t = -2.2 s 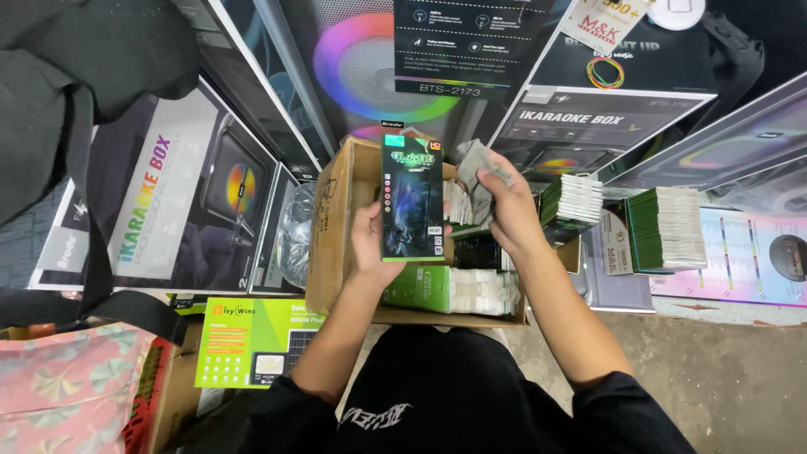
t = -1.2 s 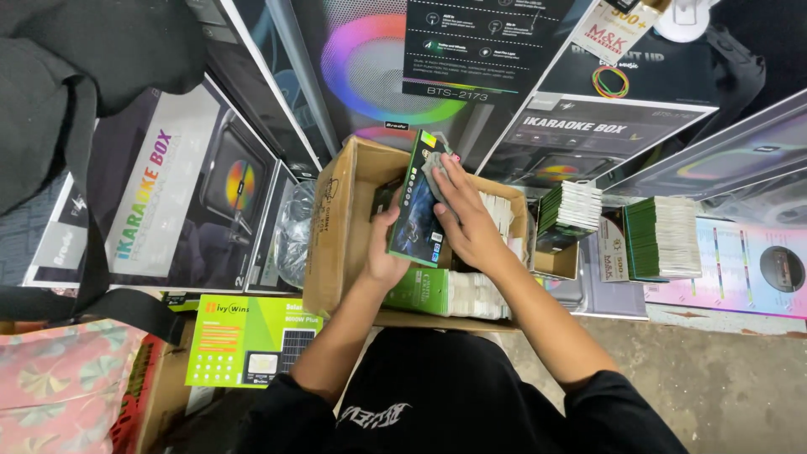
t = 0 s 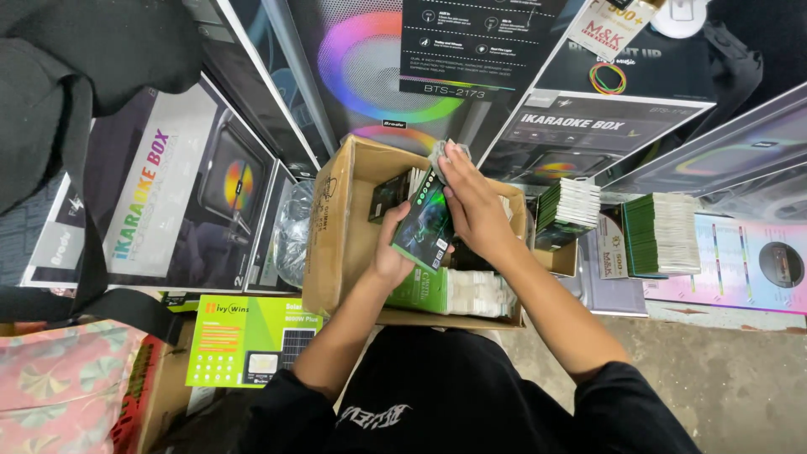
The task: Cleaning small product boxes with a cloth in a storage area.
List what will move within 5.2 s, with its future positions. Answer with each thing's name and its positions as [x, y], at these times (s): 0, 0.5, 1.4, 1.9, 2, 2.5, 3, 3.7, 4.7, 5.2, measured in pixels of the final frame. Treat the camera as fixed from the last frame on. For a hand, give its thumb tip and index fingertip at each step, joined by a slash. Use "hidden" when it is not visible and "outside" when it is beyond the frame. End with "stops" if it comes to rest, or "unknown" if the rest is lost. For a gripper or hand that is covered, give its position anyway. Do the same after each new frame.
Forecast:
black and green screen protector box: [427, 212] [429, 201] [423, 195] [420, 194] [419, 193] [419, 198] [417, 202] [418, 202] [421, 191] [416, 188]
gray cleaning cloth: [443, 156] [417, 189] [387, 255] [458, 224] [468, 208] [486, 170] [457, 169] [445, 176] [405, 228] [403, 247]
left hand: [402, 203]/[439, 201] [397, 197]/[425, 191] [388, 189]/[431, 191] [373, 194]/[420, 187] [363, 197]/[419, 186] [347, 211]/[420, 193] [355, 208]/[414, 201] [361, 205]/[416, 200] [362, 203]/[404, 204] [358, 201]/[403, 203]
right hand: [448, 191]/[442, 158] [432, 222]/[421, 189] [409, 273]/[392, 257] [471, 211]/[455, 195] [472, 204]/[469, 182] [483, 174]/[485, 149] [456, 186]/[458, 157] [450, 202]/[448, 175] [415, 251]/[409, 226] [424, 272]/[405, 250]

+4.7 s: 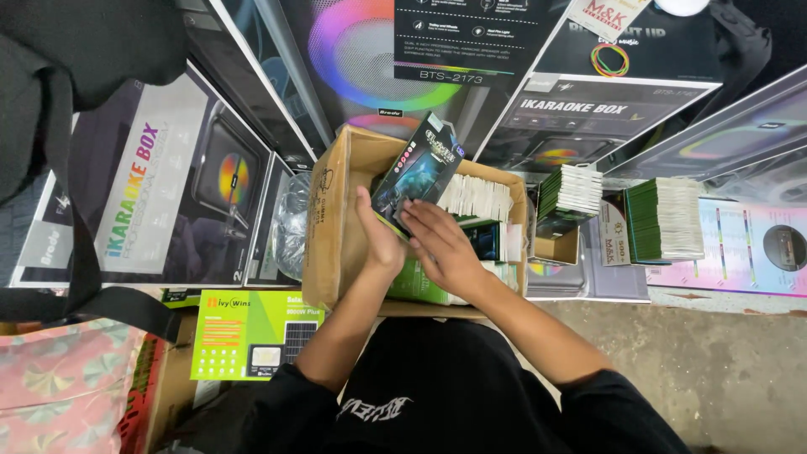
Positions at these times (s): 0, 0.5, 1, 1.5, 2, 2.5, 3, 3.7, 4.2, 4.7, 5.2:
black and green screen protector box: [417, 178] [413, 175] [403, 176] [411, 178] [413, 184] [415, 180] [414, 179] [410, 180] [407, 176] [402, 172] [413, 175]
gray cleaning cloth: [401, 217] [400, 236] [438, 240] [484, 218] [487, 220] [487, 221] [485, 208] [491, 204] [476, 226] [453, 245] [471, 242]
left hand: [357, 192]/[400, 192] [353, 189]/[400, 190] [353, 191]/[393, 174] [376, 203]/[399, 191] [396, 202]/[396, 179] [412, 204]/[405, 185] [415, 202]/[408, 182] [420, 204]/[406, 176] [418, 200]/[402, 175] [413, 196]/[396, 169] [417, 201]/[408, 177]
right hand: [412, 240]/[405, 215] [422, 261]/[401, 240] [455, 249]/[437, 238] [497, 204]/[487, 194] [495, 206]/[488, 197] [489, 211]/[487, 199] [479, 204]/[482, 188] [478, 197]/[482, 185] [456, 220]/[460, 209] [437, 243]/[438, 231] [476, 218]/[465, 206]

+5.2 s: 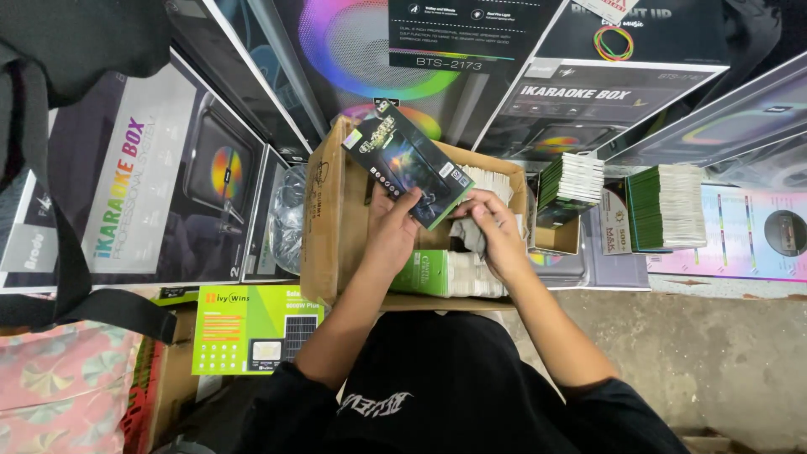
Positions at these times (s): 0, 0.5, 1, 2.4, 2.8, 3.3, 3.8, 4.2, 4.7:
black and green screen protector box: [410, 165] [417, 172] [417, 174] [426, 203] [424, 202] [429, 208] [431, 211] [427, 210] [427, 201]
gray cleaning cloth: [470, 232] [474, 232] [476, 236] [473, 161] [442, 164] [443, 160] [443, 148] [436, 156] [415, 186]
left hand: [415, 192]/[405, 167] [420, 194]/[415, 174] [418, 196]/[389, 158] [403, 189]/[433, 175] [401, 191]/[428, 172] [410, 194]/[436, 179] [413, 197]/[437, 193] [407, 185]/[440, 185] [396, 184]/[425, 179]
right hand: [475, 208]/[464, 196] [474, 210]/[464, 201] [452, 235]/[453, 221] [473, 164]/[471, 141] [440, 192]/[441, 154] [448, 183]/[445, 151] [451, 166]/[448, 135] [445, 185]/[436, 154] [430, 213]/[419, 186]

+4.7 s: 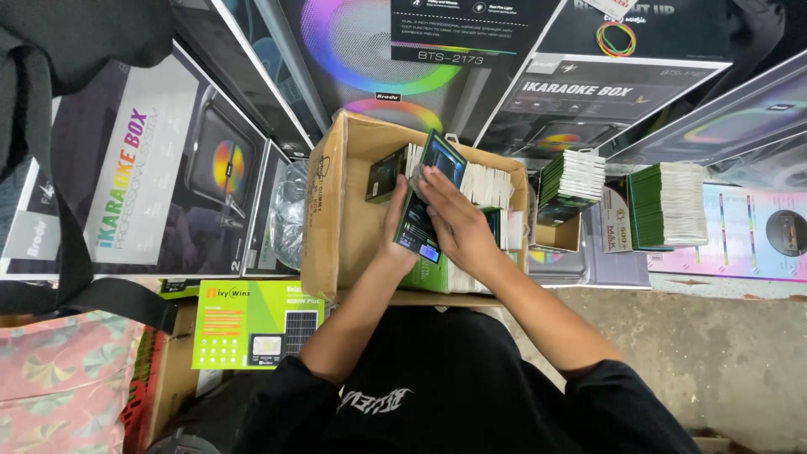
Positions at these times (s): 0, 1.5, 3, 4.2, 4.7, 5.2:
black and green screen protector box: [429, 198] [417, 180] [416, 192] [421, 183] [419, 184] [412, 179]
gray cleaning cloth: [417, 183] [476, 199] [454, 158] [416, 213] [405, 237] [437, 234]
left hand: [398, 181]/[427, 176] [373, 172]/[417, 160] [357, 194]/[415, 177] [361, 190]/[412, 184] [352, 189]/[404, 189] [354, 185]/[412, 170]
right hand: [432, 211]/[421, 183] [487, 188]/[481, 165] [454, 172]/[453, 146] [428, 232]/[419, 211] [420, 253]/[406, 237] [451, 245]/[435, 229]

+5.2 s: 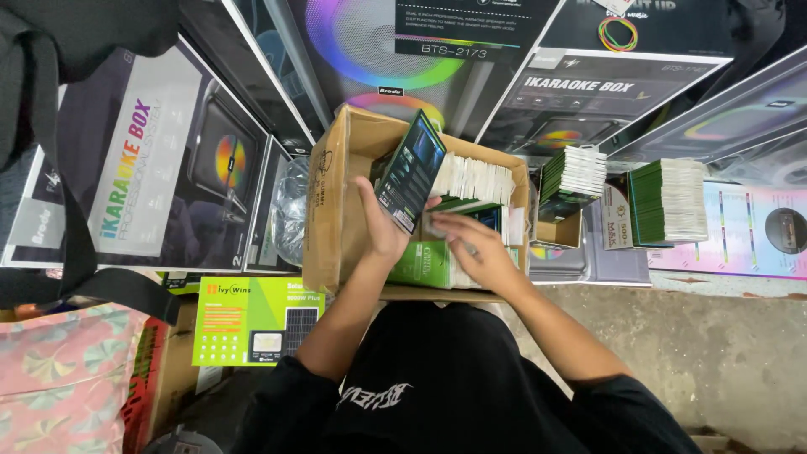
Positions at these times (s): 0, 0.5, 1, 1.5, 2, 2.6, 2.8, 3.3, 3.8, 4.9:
black and green screen protector box: [412, 173] [421, 176] [442, 175] [444, 181] [443, 180] [443, 171] [443, 171] [445, 183] [432, 181] [454, 175]
gray cleaning cloth: [438, 228] [475, 199] [483, 148] [472, 140] [450, 161] [429, 201] [426, 204] [428, 225] [467, 226] [491, 205]
left hand: [354, 179]/[413, 164] [370, 195]/[413, 158] [417, 226]/[434, 169] [428, 235]/[440, 172] [407, 213]/[436, 170] [404, 207]/[435, 169] [399, 201]/[435, 170] [393, 206]/[441, 177] [356, 185]/[420, 157] [415, 190]/[420, 161]
right hand: [451, 239]/[436, 223] [481, 192]/[472, 179] [492, 146]/[482, 134] [478, 145]/[471, 126] [460, 174]/[452, 157] [441, 216]/[432, 200] [436, 223]/[427, 206] [444, 229]/[428, 227] [469, 198]/[463, 214] [492, 172]/[494, 169]

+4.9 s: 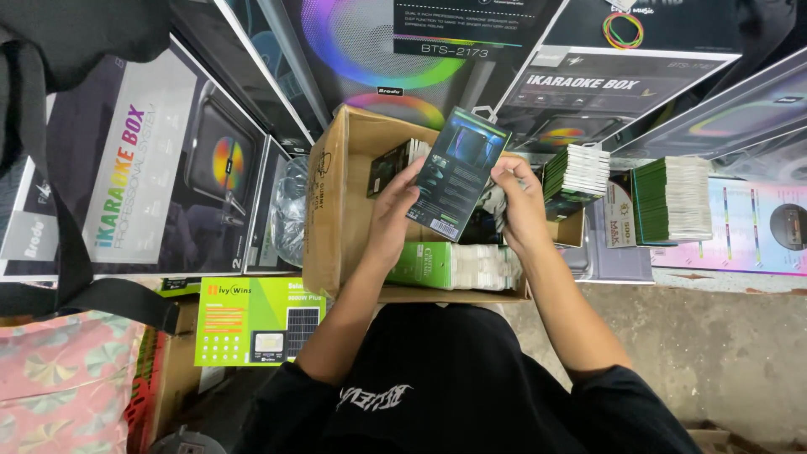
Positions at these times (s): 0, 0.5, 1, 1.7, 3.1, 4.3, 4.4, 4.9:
black and green screen protector box: [456, 174] [450, 182] [434, 172] [439, 178] [428, 158] [423, 171] [425, 173] [457, 188]
gray cleaning cloth: [494, 204] [480, 208] [476, 184] [469, 129] [418, 230] [469, 214] [472, 213] [497, 213]
left hand: [417, 190]/[422, 159] [443, 199]/[431, 174] [421, 187]/[420, 167] [429, 192]/[427, 169] [410, 179]/[419, 162] [405, 187]/[441, 192] [388, 180]/[447, 185] [416, 194]/[447, 188]
right hand: [496, 171]/[497, 168] [480, 183]/[470, 163] [470, 180]/[466, 159] [472, 147]/[465, 117] [433, 246]/[418, 226] [471, 183]/[456, 174] [472, 182]/[458, 174] [493, 184]/[488, 179]

